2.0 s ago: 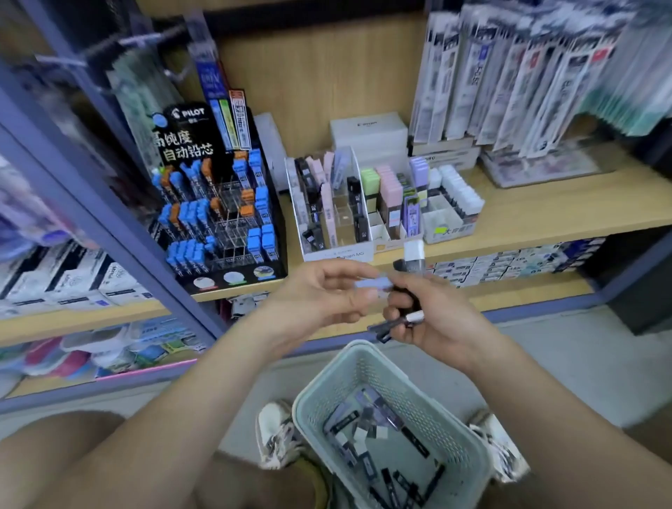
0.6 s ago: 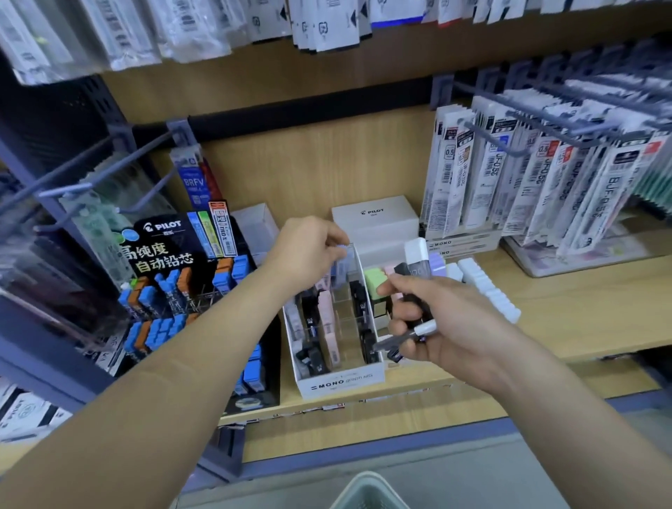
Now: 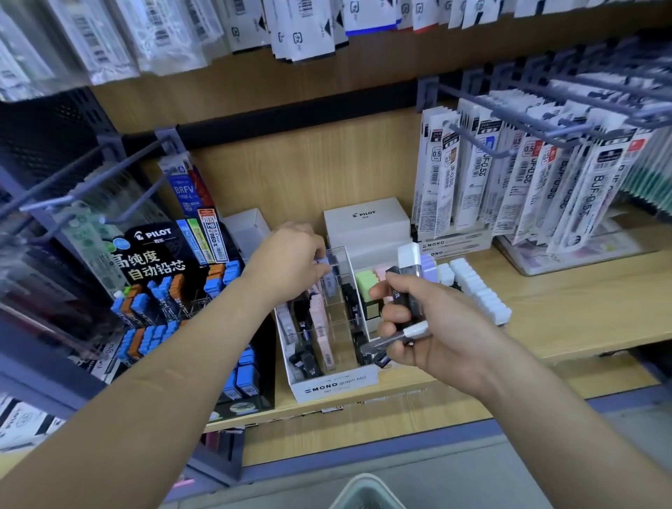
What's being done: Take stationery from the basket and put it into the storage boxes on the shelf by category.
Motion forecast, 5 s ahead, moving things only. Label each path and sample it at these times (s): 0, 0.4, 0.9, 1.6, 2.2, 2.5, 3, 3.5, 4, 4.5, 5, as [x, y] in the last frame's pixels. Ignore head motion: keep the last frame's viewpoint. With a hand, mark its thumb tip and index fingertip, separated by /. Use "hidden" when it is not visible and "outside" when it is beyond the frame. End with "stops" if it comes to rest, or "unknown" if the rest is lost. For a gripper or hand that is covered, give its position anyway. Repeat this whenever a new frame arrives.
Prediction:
clear lead case with white cap: [411, 269] [396, 270] [376, 267] [446, 272] hidden hidden hidden hidden hidden hidden hidden
clear lead case with white cap: [397, 337] [392, 346] [461, 317] [566, 293] [539, 287] [508, 265] [504, 257] [460, 261] [456, 283] hidden hidden
black lead case: [378, 356] [373, 365] [443, 332] [542, 307] [503, 300] [512, 298] [498, 313] [554, 295] [543, 295] [512, 296] [440, 285]
black lead case: [403, 294] [385, 305] [463, 278] [588, 266] [553, 261] [546, 265] [534, 272] [591, 246] [590, 279] [556, 271] [485, 279]
left hand: [333, 260]/[321, 251] [384, 246]/[387, 266] [367, 250]/[370, 245] [456, 269]/[454, 259] [515, 251]/[514, 276] [491, 250]/[494, 255] [489, 264]/[492, 269] [453, 247]/[458, 244] [463, 283]/[463, 272] [514, 277]/[514, 293] [421, 284]/[439, 303]
right hand: [378, 275]/[370, 294] [367, 290]/[351, 298] [448, 262]/[430, 268] [578, 252]/[563, 247] [545, 248]/[530, 244] [532, 257]/[514, 253] [495, 251]/[509, 261] [549, 241]/[557, 244] [568, 252]/[568, 250] [541, 241]/[542, 242] [443, 286]/[440, 278]

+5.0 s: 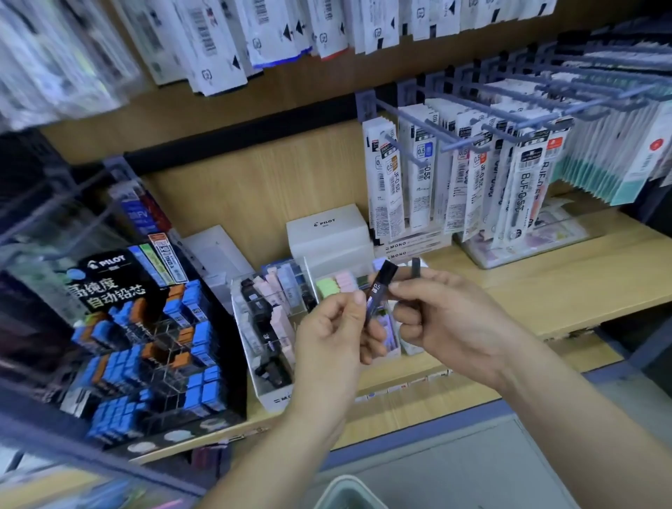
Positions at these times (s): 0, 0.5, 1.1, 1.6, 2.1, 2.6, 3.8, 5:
black lead case: [378, 291] [332, 327] [295, 267] [302, 280] hidden hidden hidden hidden
black lead case: [416, 281] [354, 298] [365, 294] [343, 290] [341, 296] [293, 271] hidden hidden
left hand: [360, 291]/[378, 307] [317, 300]/[325, 290] [284, 242]/[288, 235] [298, 262]/[299, 259] [325, 270]/[332, 265] [284, 247]/[286, 239] outside/[304, 492] outside
right hand: [380, 291]/[375, 285] [318, 307]/[314, 316] [346, 289]/[332, 287] [333, 291]/[330, 299] [338, 285]/[316, 301] [364, 283]/[348, 288] [374, 484]/[374, 502] outside

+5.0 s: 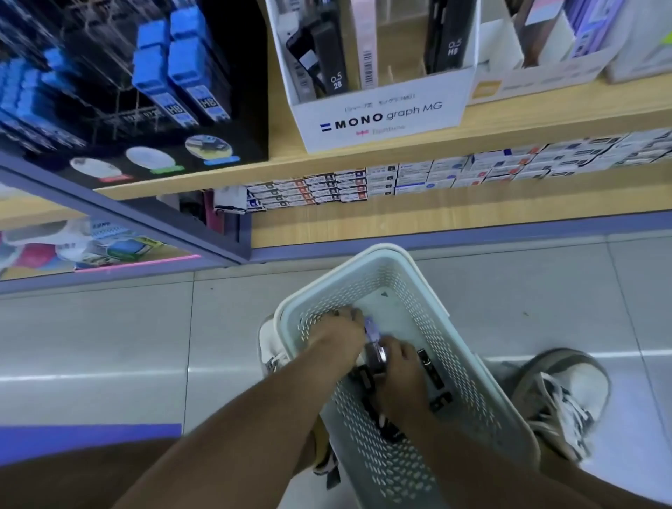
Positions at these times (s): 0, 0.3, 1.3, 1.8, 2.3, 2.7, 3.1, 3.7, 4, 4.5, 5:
clear lead case with white cap: hidden hidden [359, 376] [331, 364] [360, 361] [380, 332] hidden hidden hidden hidden outside
clear lead case with white cap: hidden hidden [392, 306] hidden hidden hidden [532, 231] hidden hidden hidden hidden
dark lead case with purple cap: hidden hidden [417, 305] [345, 314] [357, 300] [451, 256] hidden hidden hidden hidden hidden
left hand: [340, 346]/[352, 303] [358, 357]/[379, 330] [374, 349]/[384, 379] [352, 407]/[371, 440] [385, 362]/[395, 422] [404, 332]/[379, 308] unknown
right hand: [375, 368]/[377, 347] [403, 377]/[403, 367] [391, 322]/[396, 328] [357, 340]/[345, 375] [357, 302]/[338, 363] [370, 248]/[361, 280] unknown

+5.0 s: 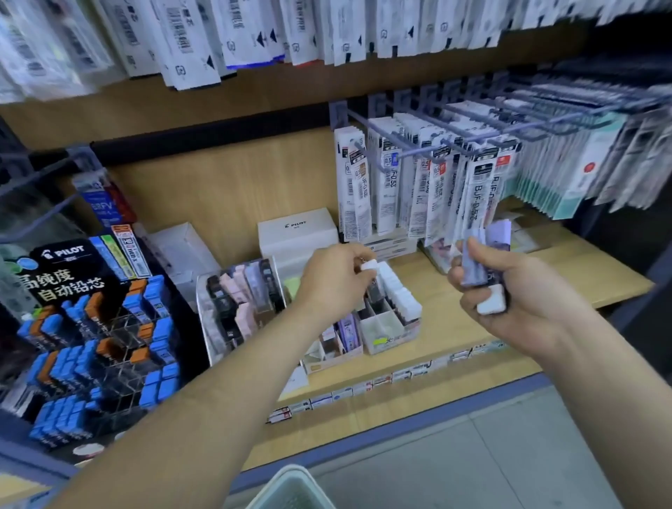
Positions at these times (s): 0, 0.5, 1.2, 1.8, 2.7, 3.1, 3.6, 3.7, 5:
light blue lead case: [469, 263] [440, 268] [384, 289] [325, 285] [207, 300] [243, 271] [257, 283] [256, 283] [245, 282]
light blue lead case: [479, 257] [455, 264] [390, 267] [356, 261] [324, 274] [299, 276] [300, 281] [298, 280] [227, 253]
clear lead case with white cap: [491, 291] [466, 298] [418, 318] [373, 315] [357, 321] [341, 327] [344, 326] [343, 326] [318, 293]
dark lead case with purple cap: [499, 250] [475, 257] [413, 262] [377, 261] [350, 270] [332, 272] [335, 276] [334, 275] [338, 281]
left hand: [371, 268]/[373, 254] [381, 281]/[378, 281] [370, 250]/[377, 263] [307, 286]/[313, 298] [203, 293]/[185, 281] [238, 251]/[237, 245] [251, 259]/[253, 253] [252, 259]/[255, 255] [235, 244]/[231, 232]
right hand: [461, 244]/[458, 251] [435, 260]/[432, 259] [374, 276]/[365, 277] [340, 261]/[335, 273] [319, 293]/[309, 293] [294, 286]/[294, 295] [304, 296]/[302, 294] [303, 295]/[306, 290] [305, 277]/[297, 269]

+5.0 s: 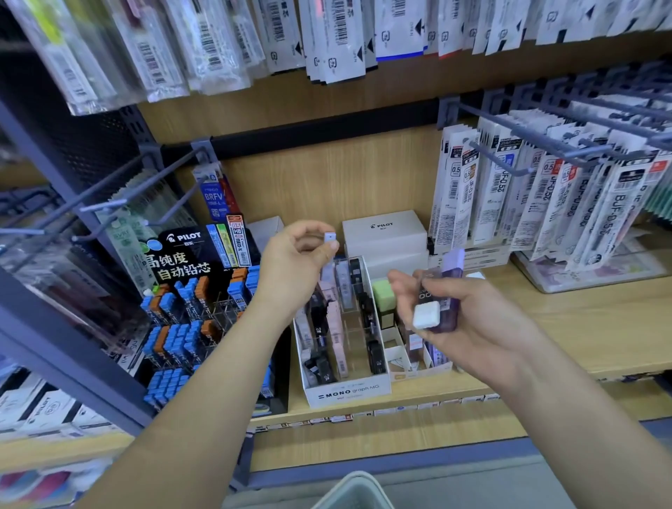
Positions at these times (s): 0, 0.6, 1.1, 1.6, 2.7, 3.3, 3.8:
light blue lead case: [330, 250] [337, 268] [346, 288] [348, 312] hidden hidden hidden
clear lead case with white cap: [426, 301] [427, 293] [423, 297] [416, 297] [444, 295] [475, 289] [482, 304]
dark lead case with purple cap: [450, 291] [455, 295] [453, 297] [446, 294] [550, 288] [606, 294] [595, 293]
left hand: [338, 242]/[337, 229] [336, 250]/[331, 247] [347, 274]/[345, 269] [352, 294]/[348, 290] [458, 324]/[469, 276] [484, 274]/[476, 271] [488, 286]/[472, 295]
right hand: [414, 283]/[402, 273] [419, 279]/[403, 276] [415, 284]/[401, 283] [408, 283]/[405, 293] [512, 266]/[501, 275] [585, 276]/[557, 273] [584, 259]/[543, 270]

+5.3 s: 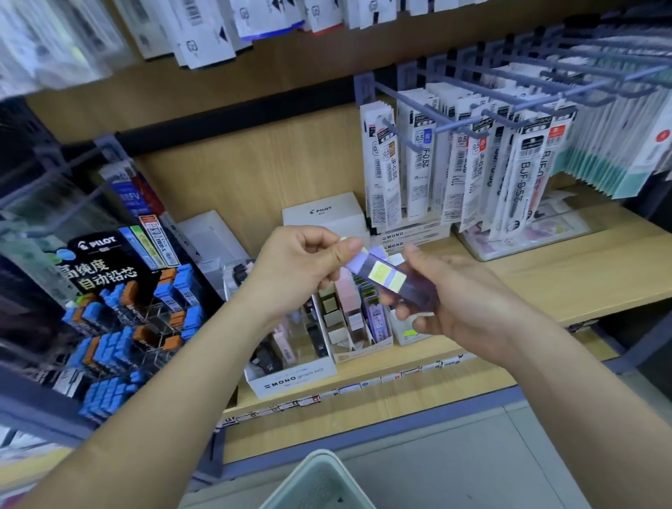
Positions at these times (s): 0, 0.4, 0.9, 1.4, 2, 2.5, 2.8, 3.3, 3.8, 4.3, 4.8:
dark lead case with purple cap: [390, 276] [271, 254] [320, 271] [383, 268] [385, 280] stops
light blue lead case: hidden hidden hidden hidden hidden outside outside outside outside outside [252, 501]
left hand: [360, 239]/[353, 259] [252, 227]/[255, 233] [304, 248]/[308, 253] [382, 252]/[373, 266] [356, 298]/[363, 296] outside outside outside outside [303, 504]/outside [267, 448]/[281, 434]
right hand: [398, 244]/[380, 277] [381, 274]/[367, 283] [393, 283]/[376, 276] [434, 268]/[425, 257] [406, 325]/[391, 330] outside outside outside outside outside [261, 498]/[255, 495]

